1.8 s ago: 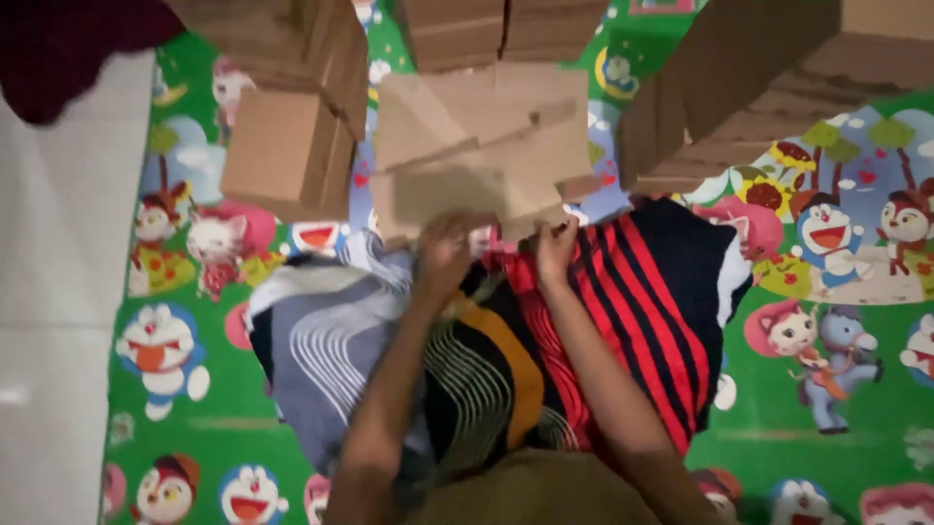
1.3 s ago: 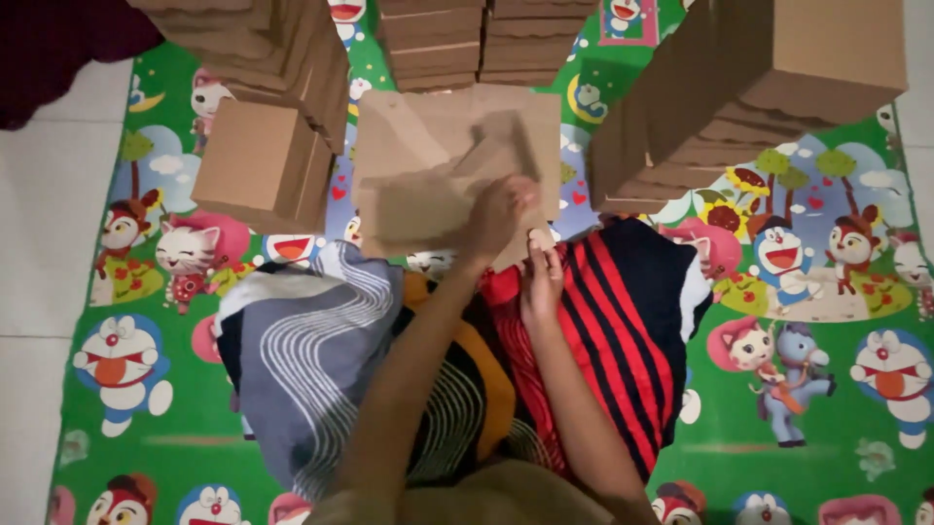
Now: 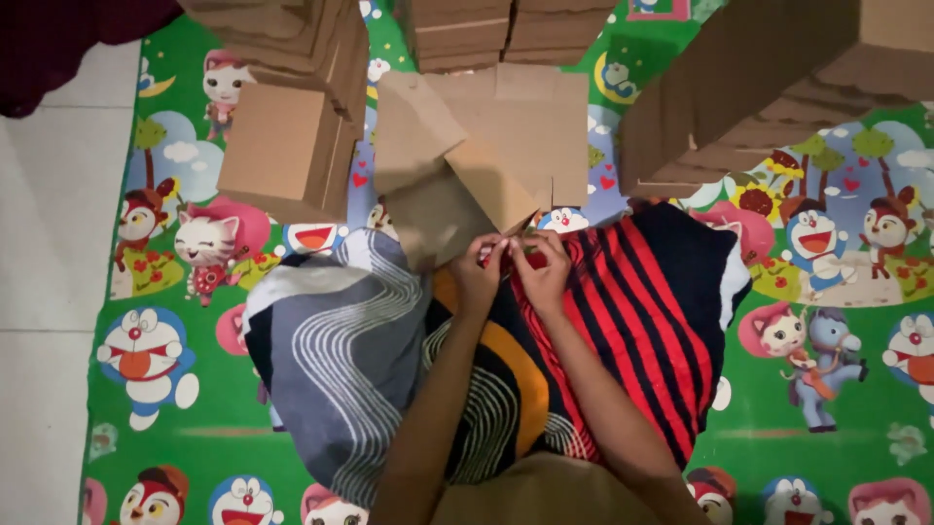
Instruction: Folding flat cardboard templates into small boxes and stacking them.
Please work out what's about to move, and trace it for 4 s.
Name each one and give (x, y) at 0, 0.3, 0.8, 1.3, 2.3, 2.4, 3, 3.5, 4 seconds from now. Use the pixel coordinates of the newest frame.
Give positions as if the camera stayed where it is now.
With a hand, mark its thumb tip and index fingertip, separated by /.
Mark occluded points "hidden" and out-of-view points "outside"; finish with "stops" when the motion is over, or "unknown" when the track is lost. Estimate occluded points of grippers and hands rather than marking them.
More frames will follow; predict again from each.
brown cardboard box template: (455, 204) (454, 201) (462, 203) (458, 206) (459, 207) (465, 206) (460, 198) (510, 160) (488, 168)
left hand: (509, 244)/(502, 240) (505, 242)/(494, 238) (504, 242)/(503, 239) (492, 237)/(494, 229) (506, 243)/(506, 235) (503, 235)/(503, 223) (524, 232)/(546, 228) (473, 236)/(475, 224) (555, 251)/(540, 236)
right hand: (512, 243)/(519, 244) (516, 242)/(522, 243) (505, 251)/(516, 245) (506, 254)/(513, 247) (509, 250)/(515, 243) (506, 252)/(520, 241) (558, 230)/(556, 231) (558, 224)/(600, 187) (541, 234)/(543, 219)

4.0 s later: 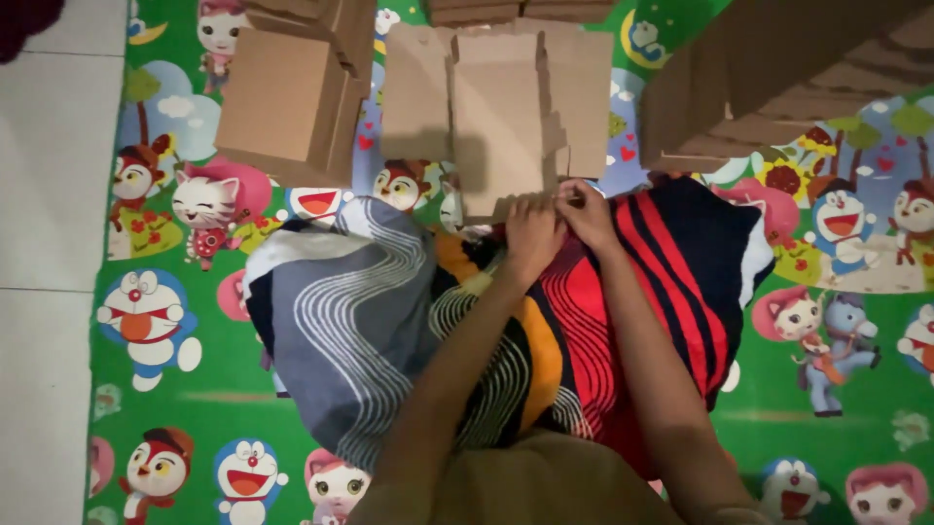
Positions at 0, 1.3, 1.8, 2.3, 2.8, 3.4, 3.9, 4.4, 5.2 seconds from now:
brown cardboard box template: (499, 128) (482, 122) (484, 119) (479, 126) (485, 128) (489, 131) (489, 144) (481, 147) (484, 153)
left hand: (566, 222)/(551, 205) (520, 223)/(514, 213) (526, 225)/(520, 214) (523, 220)/(511, 204) (518, 212)/(515, 205) (522, 217)/(519, 203) (523, 213)/(522, 216) (535, 109)/(507, 107) (523, 200)/(522, 195)
right hand: (552, 203)/(555, 186) (539, 217)/(540, 214) (534, 209)/(532, 205) (523, 210)/(531, 209) (524, 213)/(534, 209) (529, 217)/(532, 213) (525, 220)/(535, 201) (542, 207)/(543, 194) (537, 200)/(540, 195)

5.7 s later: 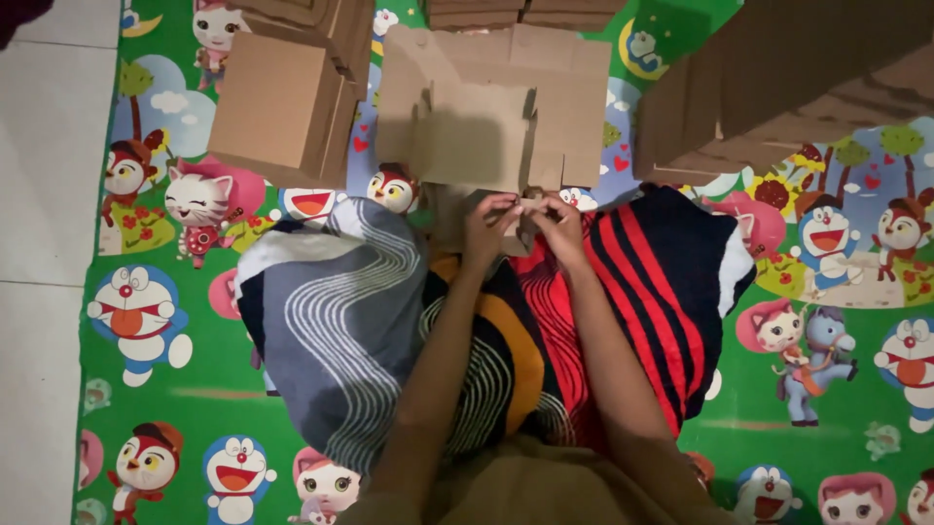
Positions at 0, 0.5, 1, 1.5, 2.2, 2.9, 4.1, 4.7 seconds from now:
brown cardboard box template: (474, 168) (470, 165) (489, 167) (500, 151) (443, 146) (468, 136) (447, 150) (450, 151)
left hand: (524, 207)/(514, 195) (518, 203)/(513, 193) (516, 202)/(524, 188) (493, 198)/(469, 171) (468, 198)/(453, 195) (490, 199)/(487, 189) (472, 198)/(469, 194) (474, 195)/(470, 195)
right hand: (523, 211)/(532, 214) (527, 205)/(532, 204) (524, 206)/(538, 193) (547, 183)/(548, 174) (484, 234)/(486, 234) (516, 185)/(538, 190) (484, 204)/(492, 199) (479, 205)/(485, 197)

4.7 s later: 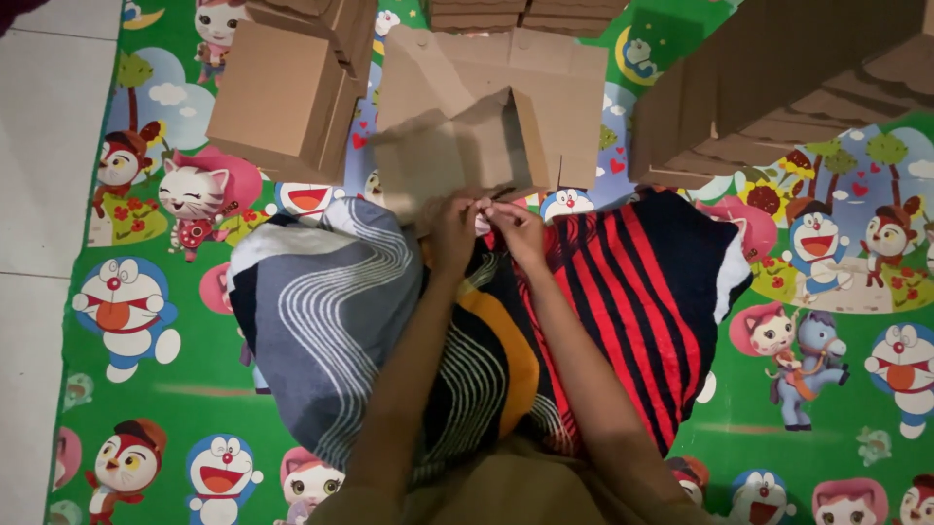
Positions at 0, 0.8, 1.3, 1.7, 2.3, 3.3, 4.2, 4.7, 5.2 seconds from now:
brown cardboard box template: (457, 157) (459, 157) (516, 152) (503, 170) (529, 173) (492, 186) (492, 194) (489, 190) (479, 192)
left hand: (480, 201)/(476, 200) (494, 205)/(504, 194) (456, 194)/(468, 190) (439, 211)/(450, 203) (567, 122)/(560, 119) (534, 201)/(534, 202) (528, 209)/(521, 210) (528, 208)/(526, 205) (518, 206)/(517, 190)
right hand: (484, 212)/(490, 203) (510, 201)/(519, 199) (577, 173)/(598, 160) (567, 165)/(597, 124) (582, 170)/(597, 150) (545, 194)/(547, 193) (536, 199)/(539, 197) (538, 197)/(542, 193) (543, 201)/(544, 195)

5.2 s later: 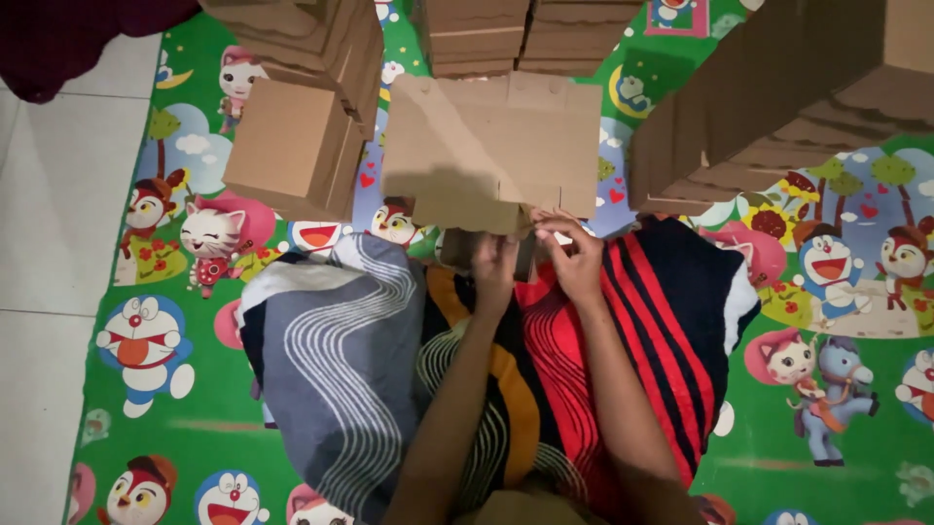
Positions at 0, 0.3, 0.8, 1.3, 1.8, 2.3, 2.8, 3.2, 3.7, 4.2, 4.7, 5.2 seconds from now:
brown cardboard box template: (474, 226) (484, 225) (492, 226) (496, 224) (499, 187) (510, 188) (511, 185) (508, 183) (504, 184) (497, 182) (486, 186) (484, 193)
left hand: (513, 238)/(513, 223) (521, 238)/(517, 218) (537, 250)/(537, 228) (451, 245)/(410, 227) (495, 251)/(471, 229) (478, 250)/(447, 223) (529, 266)/(523, 257) (525, 261)/(522, 244) (525, 263)/(521, 246) (527, 263)/(520, 255) (529, 260)/(522, 252) (529, 259)/(527, 242)
right hand: (536, 234)/(536, 228) (523, 238)/(529, 236) (553, 224)/(555, 199) (560, 161)/(547, 140) (459, 219)/(460, 195) (544, 256)/(557, 250) (545, 260)/(542, 259) (539, 259)/(539, 256) (533, 256)/(535, 254) (526, 252)/(529, 249) (524, 257)/(527, 252) (521, 260)/(527, 252)

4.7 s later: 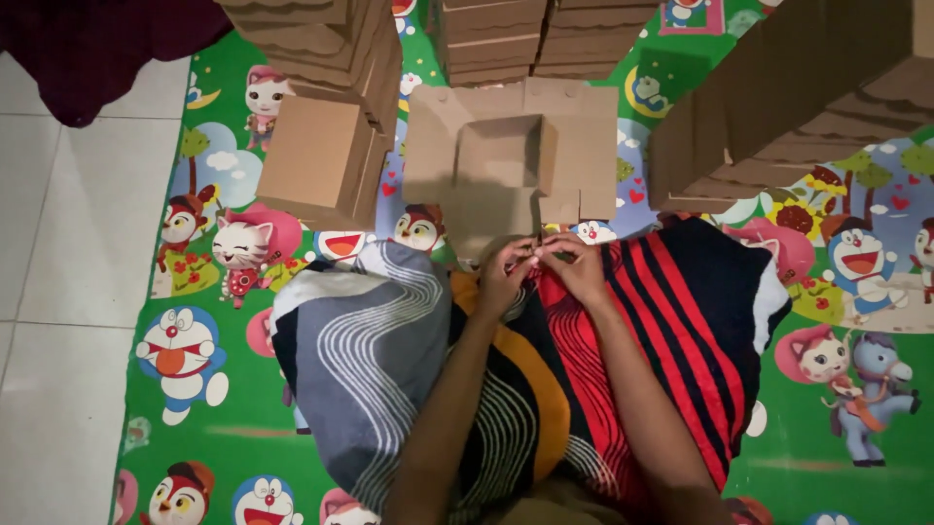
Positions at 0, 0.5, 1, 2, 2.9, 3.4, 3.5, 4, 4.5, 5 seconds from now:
brown cardboard box template: (496, 187) (495, 194) (527, 196) (531, 196) (517, 195) (517, 199) (514, 197) (513, 203) (545, 167) (557, 174)
left hand: (540, 259)/(534, 251) (540, 257)/(538, 241) (536, 267)/(529, 259) (538, 267)/(530, 262) (526, 267)/(533, 260) (527, 270)/(528, 262) (529, 270)/(526, 264) (516, 256)/(530, 241) (514, 245)/(468, 220) (550, 264)/(519, 227)
right hand: (535, 256)/(538, 251) (532, 259)/(539, 250) (528, 284)/(537, 274) (530, 286)/(536, 273) (531, 283)/(539, 274) (531, 284)/(537, 277) (530, 283)/(537, 276) (530, 268)/(540, 273) (547, 243)/(551, 257) (531, 245)/(541, 261)

